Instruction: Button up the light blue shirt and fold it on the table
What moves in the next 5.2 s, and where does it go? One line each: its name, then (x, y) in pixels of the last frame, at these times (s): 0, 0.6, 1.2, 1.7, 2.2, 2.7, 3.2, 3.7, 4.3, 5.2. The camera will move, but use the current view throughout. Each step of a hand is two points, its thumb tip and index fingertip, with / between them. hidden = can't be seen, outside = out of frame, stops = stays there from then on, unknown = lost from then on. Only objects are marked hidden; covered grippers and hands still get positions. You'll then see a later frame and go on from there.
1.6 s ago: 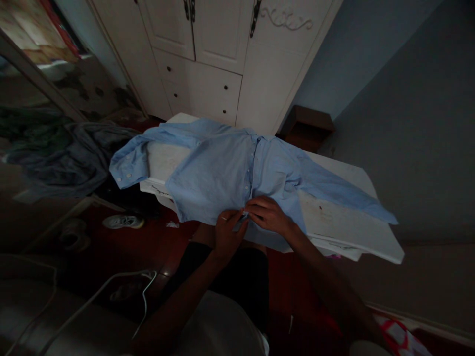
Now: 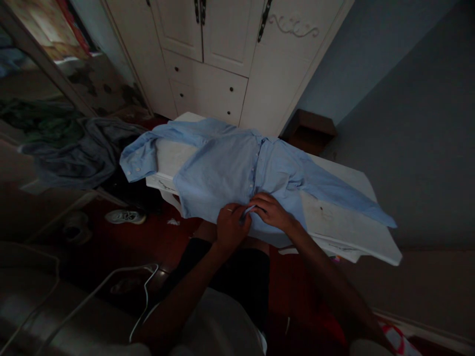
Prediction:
left hand: (247, 213)/(249, 207) (247, 215)/(249, 210) (247, 215)/(249, 211) (245, 214)/(246, 211) (244, 215)/(246, 212) (245, 210)/(246, 210) (242, 210)/(244, 212) (239, 213)/(240, 214) (236, 209)/(236, 207) (218, 185)/(217, 178)
right hand: (251, 210)/(247, 208) (254, 207)/(249, 210) (254, 208)/(248, 206) (252, 216)/(248, 217) (248, 212)/(247, 216) (248, 211)/(249, 217) (249, 212)/(249, 217) (252, 216)/(252, 222) (302, 217)/(308, 211) (314, 227)/(312, 226)

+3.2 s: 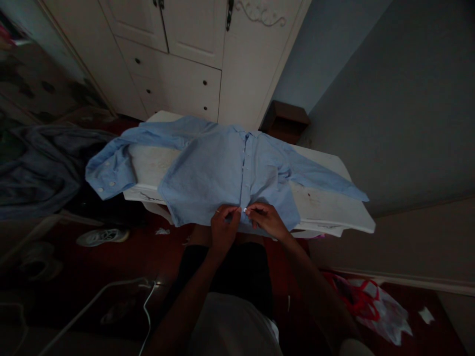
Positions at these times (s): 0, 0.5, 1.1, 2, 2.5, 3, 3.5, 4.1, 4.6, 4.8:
light blue button-up shirt: (239, 176) (239, 176) (240, 176) (243, 177) (246, 174) (243, 170) stops
left hand: (238, 209)/(240, 211) (235, 213)/(235, 214) (231, 210)/(232, 207) (209, 188)/(207, 180) (239, 186)/(243, 185) (239, 185)/(240, 186) (241, 183)/(243, 183) (239, 184)/(244, 186) stops
right hand: (245, 211)/(245, 215) (249, 214)/(249, 219) (294, 206)/(298, 200) (306, 214)/(303, 213) (281, 192)/(274, 188) (249, 185)/(233, 181) (249, 183)/(245, 186) stops

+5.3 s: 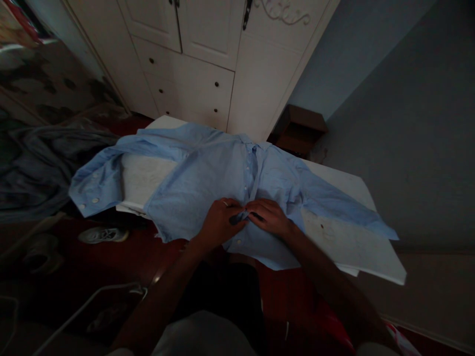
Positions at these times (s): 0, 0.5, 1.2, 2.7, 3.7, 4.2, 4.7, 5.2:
left hand: (247, 221)/(248, 211) (243, 216)/(246, 207) (243, 215)/(244, 211) (241, 210)/(242, 209) (237, 212)/(238, 215) (239, 215)/(238, 204) (241, 225)/(234, 202) (246, 232)/(230, 201)
right hand: (248, 214)/(244, 214) (248, 213)/(245, 214) (248, 214)/(245, 215) (247, 214)/(243, 214) (245, 214)/(245, 216) (247, 212)/(247, 215) (282, 218)/(301, 201) (302, 226)/(303, 218)

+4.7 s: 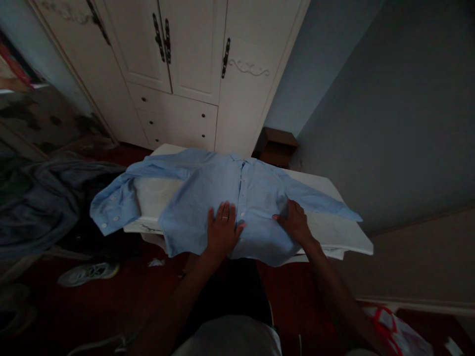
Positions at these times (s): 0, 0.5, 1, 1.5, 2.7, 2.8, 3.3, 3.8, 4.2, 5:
light blue button-up shirt: (238, 200) (240, 201) (242, 201) (243, 199) (242, 193) stops
left hand: (243, 222)/(235, 206) (248, 228)/(232, 205) (240, 214)/(231, 204) (239, 208)/(225, 199) (240, 197)/(242, 199) (241, 195)/(243, 198) (243, 194)/(245, 195) (242, 194)/(246, 196) (243, 194)/(245, 193) (243, 200)/(246, 190)
right hand: (275, 215)/(286, 199) (290, 219)/(290, 213) (291, 219)/(290, 214) (295, 218)/(294, 210) (249, 196)/(248, 200) (249, 195)/(246, 199) stops

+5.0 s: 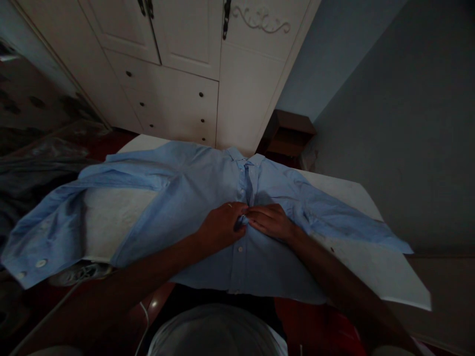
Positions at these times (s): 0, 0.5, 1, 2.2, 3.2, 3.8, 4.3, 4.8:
left hand: (243, 225)/(248, 210) (242, 220)/(246, 208) (241, 217)/(246, 209) (242, 213)/(240, 208) (247, 212)/(244, 206) (243, 212)/(242, 207) (238, 215)/(242, 206) (243, 214)/(249, 213)

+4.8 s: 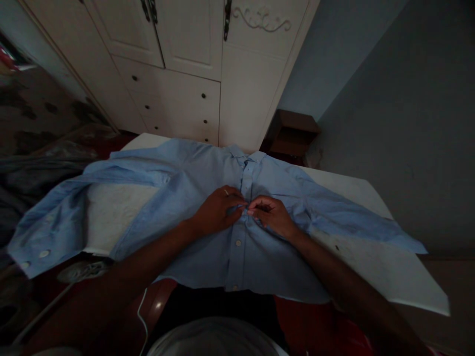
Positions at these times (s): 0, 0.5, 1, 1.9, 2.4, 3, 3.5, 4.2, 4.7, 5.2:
left hand: (242, 209)/(248, 208) (247, 214)/(251, 215) (247, 220)/(248, 215) (246, 219)/(246, 218) (244, 218)/(242, 217) (245, 218)/(239, 215) (246, 209)/(244, 208) (240, 197)/(242, 193) (240, 195)/(244, 198) (242, 205)/(246, 209)
right hand: (247, 210)/(250, 211) (249, 212)/(251, 214) (249, 214)/(252, 217) (251, 215)/(249, 219) (249, 211)/(250, 216) (249, 211)/(251, 214) (249, 215)/(250, 217) (265, 197)/(266, 212) (266, 197)/(269, 213) (267, 203)/(273, 220)

